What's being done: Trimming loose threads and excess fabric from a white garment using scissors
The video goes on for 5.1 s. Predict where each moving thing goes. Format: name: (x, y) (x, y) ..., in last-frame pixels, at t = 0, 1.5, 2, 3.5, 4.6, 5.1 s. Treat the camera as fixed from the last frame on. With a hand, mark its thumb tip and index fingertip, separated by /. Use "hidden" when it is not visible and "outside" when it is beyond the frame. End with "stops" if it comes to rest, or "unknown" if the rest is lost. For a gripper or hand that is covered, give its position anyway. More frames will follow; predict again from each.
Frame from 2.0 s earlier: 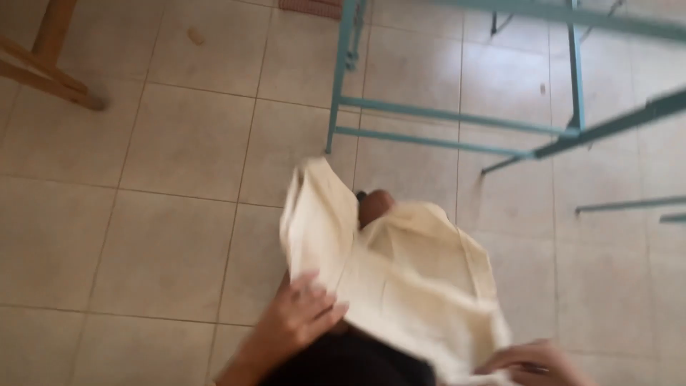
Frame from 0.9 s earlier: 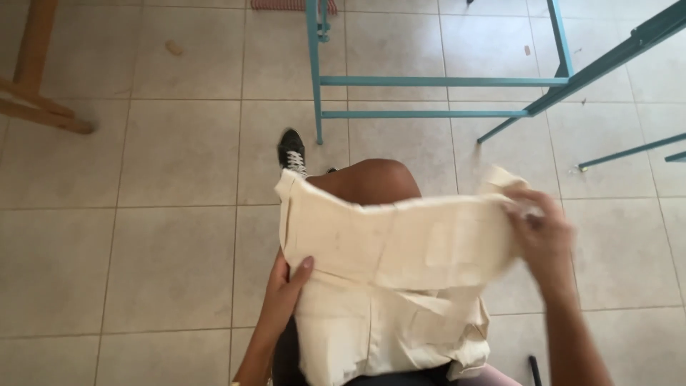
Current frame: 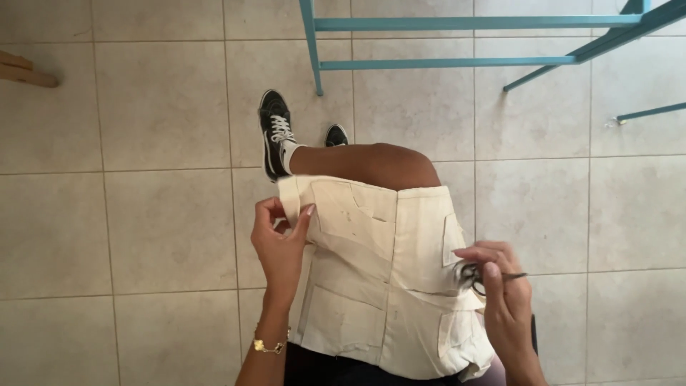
cream-white fabric garment: (386, 277) (395, 282) (400, 283) (459, 374) (386, 339) (346, 347)
small metal scissors: (485, 277) (422, 282) (466, 282) (566, 322) (489, 287) outside
left hand: (310, 207)/(289, 206) (360, 288)/(368, 249) (380, 256)/(382, 247) (401, 378)/(406, 373) (384, 291)/(415, 299) outside/(358, 319)
right hand: (493, 260)/(460, 253) (396, 291)/(411, 289) (450, 292)/(452, 294) (513, 331)/(505, 290) (466, 275)/(467, 262) outside/(448, 378)

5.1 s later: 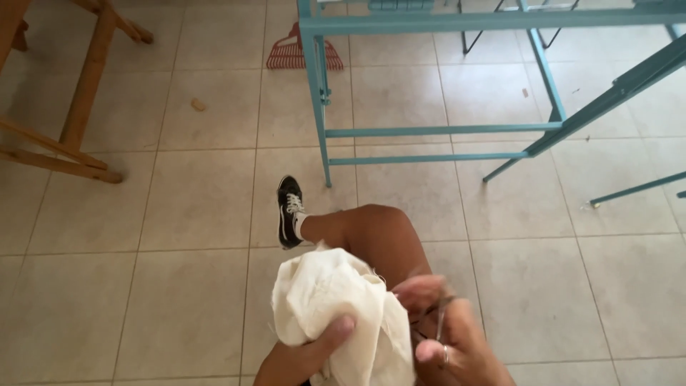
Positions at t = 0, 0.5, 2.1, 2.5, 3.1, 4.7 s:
cream-white fabric garment: (341, 306) (369, 280) (328, 294) (385, 282) (427, 311) (615, 337)
small metal scissors: (439, 320) (511, 337) (361, 330) (430, 332) (535, 278) hidden
left hand: (352, 325)/(351, 297) (316, 285)/(284, 247) unknown
right hand: (414, 343)/(403, 299) (456, 301)/(473, 300) (322, 337)/(310, 333) (371, 279)/(377, 266) (474, 255)/(487, 244) unknown

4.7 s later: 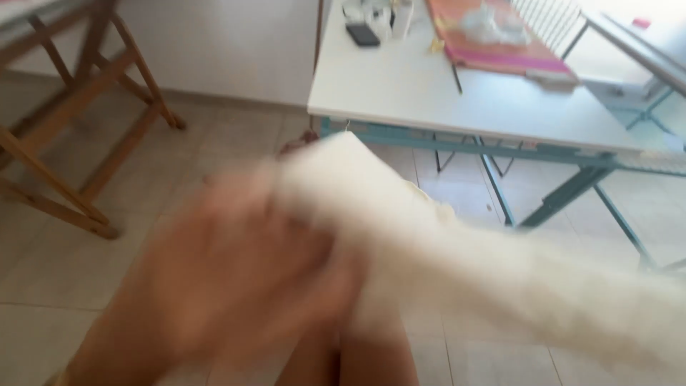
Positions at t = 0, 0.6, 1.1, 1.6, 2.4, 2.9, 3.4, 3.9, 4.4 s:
cream-white fabric garment: (450, 252) (368, 350) (366, 341) (369, 340) (367, 342) (367, 331) (368, 336) stops
small metal scissors: hidden outside (388, 380) outside (372, 384) (374, 384) (374, 378) (374, 376) (379, 370)
left hand: (321, 239)/(351, 247) outside (341, 363)/(348, 358) (358, 355)/(358, 364) (360, 385)/(360, 360) (365, 346)/(362, 345) (363, 352)/(363, 354) stops

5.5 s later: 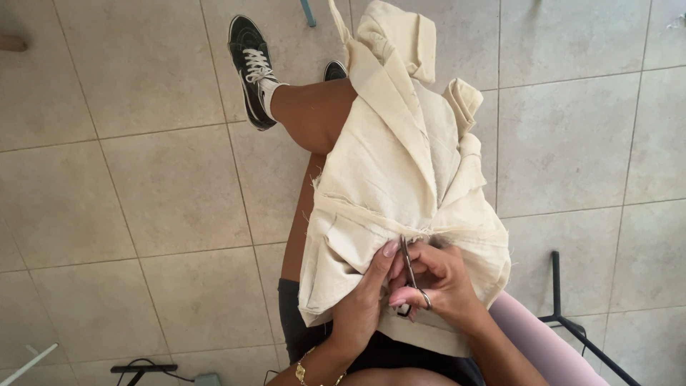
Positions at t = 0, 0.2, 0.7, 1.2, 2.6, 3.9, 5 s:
small metal scissors: (409, 268) (419, 266) (425, 261) (410, 268) (411, 265) (406, 263) (426, 265)
left hand: (393, 241)/(399, 255) (392, 242)/(398, 243) (390, 248)/(394, 234) (391, 244)/(397, 244) (392, 243)/(395, 242) (389, 240)/(388, 251) (393, 248)/(388, 233)
right hand: (387, 303)/(399, 283) (392, 300)/(398, 278) (397, 292)/(403, 277) (390, 299)/(400, 281) (392, 296)/(399, 279) (387, 300)/(397, 281) (410, 274)/(423, 269)

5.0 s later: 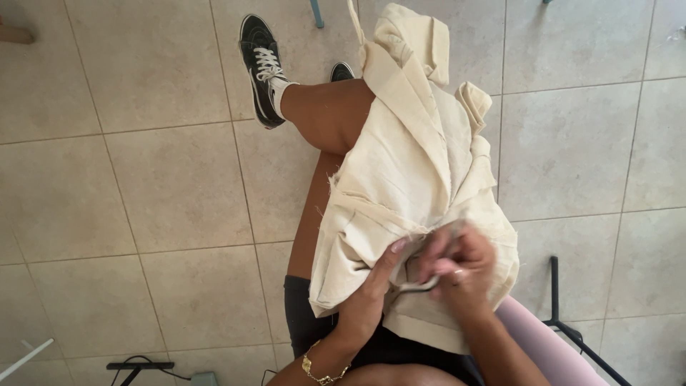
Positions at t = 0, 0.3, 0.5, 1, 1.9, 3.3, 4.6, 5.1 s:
cream-white fabric garment: (413, 202) (406, 202) (404, 203) (402, 198) (404, 199) (387, 203) stops
small metal scissors: (437, 263) (491, 205) (455, 200) (463, 194) (467, 263) (441, 248) stops
left hand: (404, 246)/(399, 231) (409, 226)/(404, 207) (409, 223)/(403, 200) (397, 215)/(407, 201) (389, 231)/(383, 241) (388, 227)/(376, 212) (392, 240)/(395, 229) (394, 247)/(395, 233)
right hand: (421, 271)/(433, 267) (451, 223)/(454, 214) (433, 193)/(432, 182) (425, 208)/(435, 190) (429, 284)/(449, 250) (411, 281)/(433, 272) stops

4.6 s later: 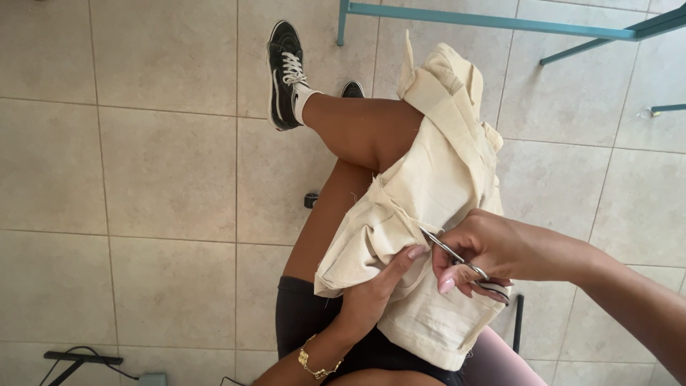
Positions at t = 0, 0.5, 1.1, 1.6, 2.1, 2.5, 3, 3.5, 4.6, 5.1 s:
small metal scissors: (463, 263) (463, 263) (462, 261) (467, 218) (486, 215) (472, 284) (456, 254) (458, 252) (484, 252) (466, 223)
left hand: (420, 250)/(421, 241) (421, 258)/(422, 245) (423, 258)/(415, 240) (420, 229)/(406, 251) (429, 224)/(425, 230) (414, 234)/(415, 219) (407, 233)/(409, 224) (407, 236)/(408, 225) (404, 236)/(404, 224) (414, 231)/(415, 213)
right hand: (432, 291)/(456, 288) (432, 290)/(455, 290) (432, 289)/(454, 290) (436, 234)/(435, 211) (475, 201)/(479, 205) (452, 317)/(447, 298) (426, 284)/(438, 287) (435, 276)/(443, 286) (448, 271)/(452, 261) (459, 198)/(446, 208)

